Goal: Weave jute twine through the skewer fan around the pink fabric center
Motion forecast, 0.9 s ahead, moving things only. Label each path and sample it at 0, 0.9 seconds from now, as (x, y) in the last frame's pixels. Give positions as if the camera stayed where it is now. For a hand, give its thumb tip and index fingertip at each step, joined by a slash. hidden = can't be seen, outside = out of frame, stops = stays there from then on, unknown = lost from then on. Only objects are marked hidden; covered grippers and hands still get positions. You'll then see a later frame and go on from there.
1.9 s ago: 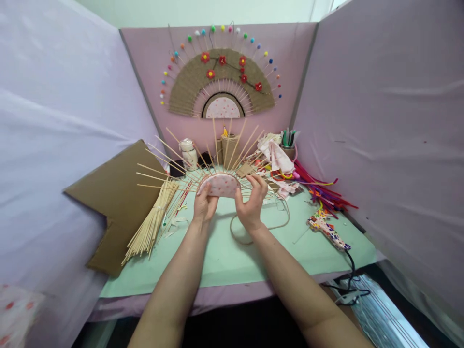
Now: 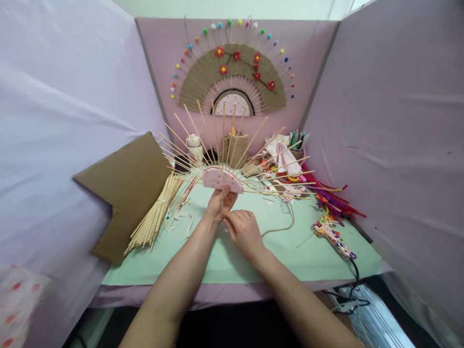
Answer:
length of jute twine: (265, 233) (242, 242)
right hand: (224, 221)/(222, 218) (329, 234)/(331, 231)

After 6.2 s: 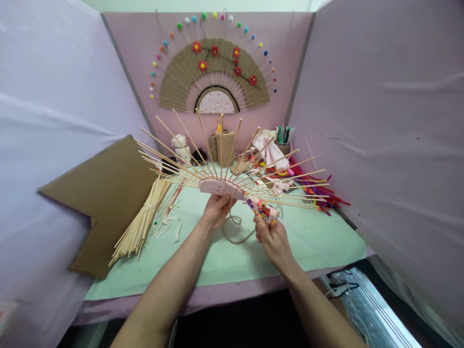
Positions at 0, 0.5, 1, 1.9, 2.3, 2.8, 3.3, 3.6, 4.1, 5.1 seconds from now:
colorful patterned hot glue gun: hidden (262, 210) (284, 217) (325, 230) stops
left hand: (231, 194)/(230, 188) (229, 194)/(228, 187) (225, 190)/(222, 185) (228, 191)/(224, 188) (228, 191)/(223, 185) (229, 191)/(223, 185) (227, 190)/(221, 185) (225, 189)/(218, 185) (227, 191)/(223, 186) (231, 192)/(227, 186)

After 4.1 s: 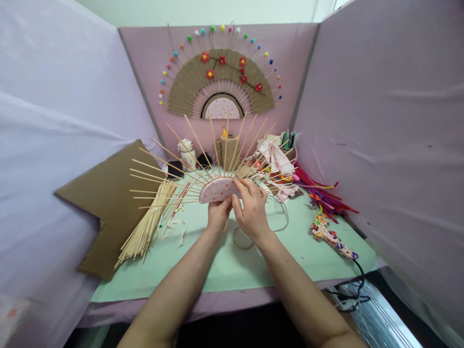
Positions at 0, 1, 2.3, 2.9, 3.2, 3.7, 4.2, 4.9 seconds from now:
skewer fan with pink fabric center: (220, 189) (223, 192) (226, 190) (227, 193) (227, 196) (223, 185) (216, 183) (218, 185)
left hand: (233, 196)/(229, 190) (237, 198)/(233, 191) (238, 197)/(234, 192) (238, 199)/(234, 193) (242, 201)/(235, 192) (234, 195)/(229, 189) (226, 192)/(221, 186) (227, 192)/(222, 188)
right hand: (236, 195)/(234, 181) (237, 195)/(237, 181) (242, 195)/(243, 182) (239, 200)/(241, 182) (236, 203)/(235, 186) (247, 203)/(249, 189) (242, 202)/(244, 191) (245, 201)/(245, 193)

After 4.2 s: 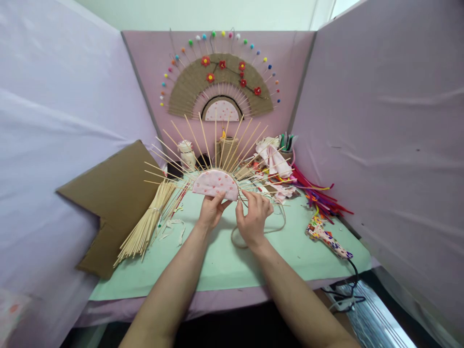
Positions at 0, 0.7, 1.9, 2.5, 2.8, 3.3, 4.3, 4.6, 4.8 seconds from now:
skewer fan with pink fabric center: (215, 183) (217, 185) (216, 186) (214, 185) (215, 187) (212, 186) (216, 190) stops
colorful patterned hot glue gun: (328, 239) (328, 239) (328, 239) (328, 239) (328, 239) (324, 232) (249, 230) (243, 225) (242, 223)
left hand: (225, 192)/(220, 186) (225, 192)/(221, 188) (224, 192)/(220, 188) (219, 190)/(219, 189) (221, 191)/(222, 191) (216, 193)/(219, 182) (221, 195)/(223, 186) (226, 196)/(227, 191) (227, 196)/(227, 192)
right hand: (240, 202)/(242, 191) (243, 201)/(243, 193) (243, 200)/(242, 201) (235, 207)/(230, 200) (230, 210)/(224, 202) (305, 232)/(308, 221) (248, 241)/(245, 232) (242, 233)/(241, 221) (241, 231)/(241, 220)

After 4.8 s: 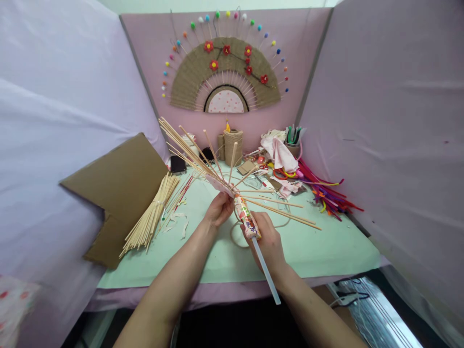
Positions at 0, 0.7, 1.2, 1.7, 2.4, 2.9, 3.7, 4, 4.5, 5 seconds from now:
length of jute twine: (236, 244) (236, 244) (237, 245) (236, 244) (236, 244) (237, 245) (236, 246) (238, 246) (237, 245) (246, 248)
colorful patterned hot glue gun: (246, 218) (246, 217) (250, 219) (252, 217) (254, 217) (254, 219) (256, 217) (316, 221) (330, 232) (330, 232)
right hand: (245, 226)/(245, 215) (245, 226)/(244, 218) (247, 226)/(244, 223) (250, 226)/(248, 224) (250, 226)/(251, 228) (251, 227)/(251, 228) (255, 225)/(255, 227) (313, 226)/(319, 224) (245, 219)/(254, 201) (263, 205)/(255, 196)

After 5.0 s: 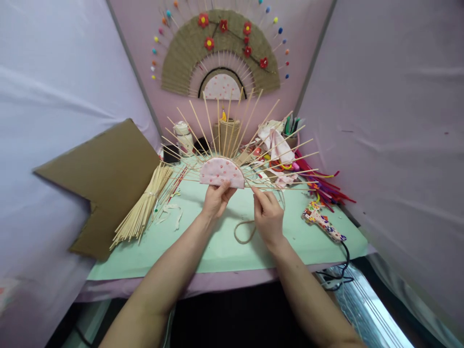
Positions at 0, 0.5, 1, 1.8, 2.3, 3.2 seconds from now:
right hand: (258, 197)/(249, 187) (249, 197)/(243, 189) (239, 206)/(240, 211) (241, 199)/(246, 179) (241, 197)/(248, 177) (250, 202)/(250, 197)

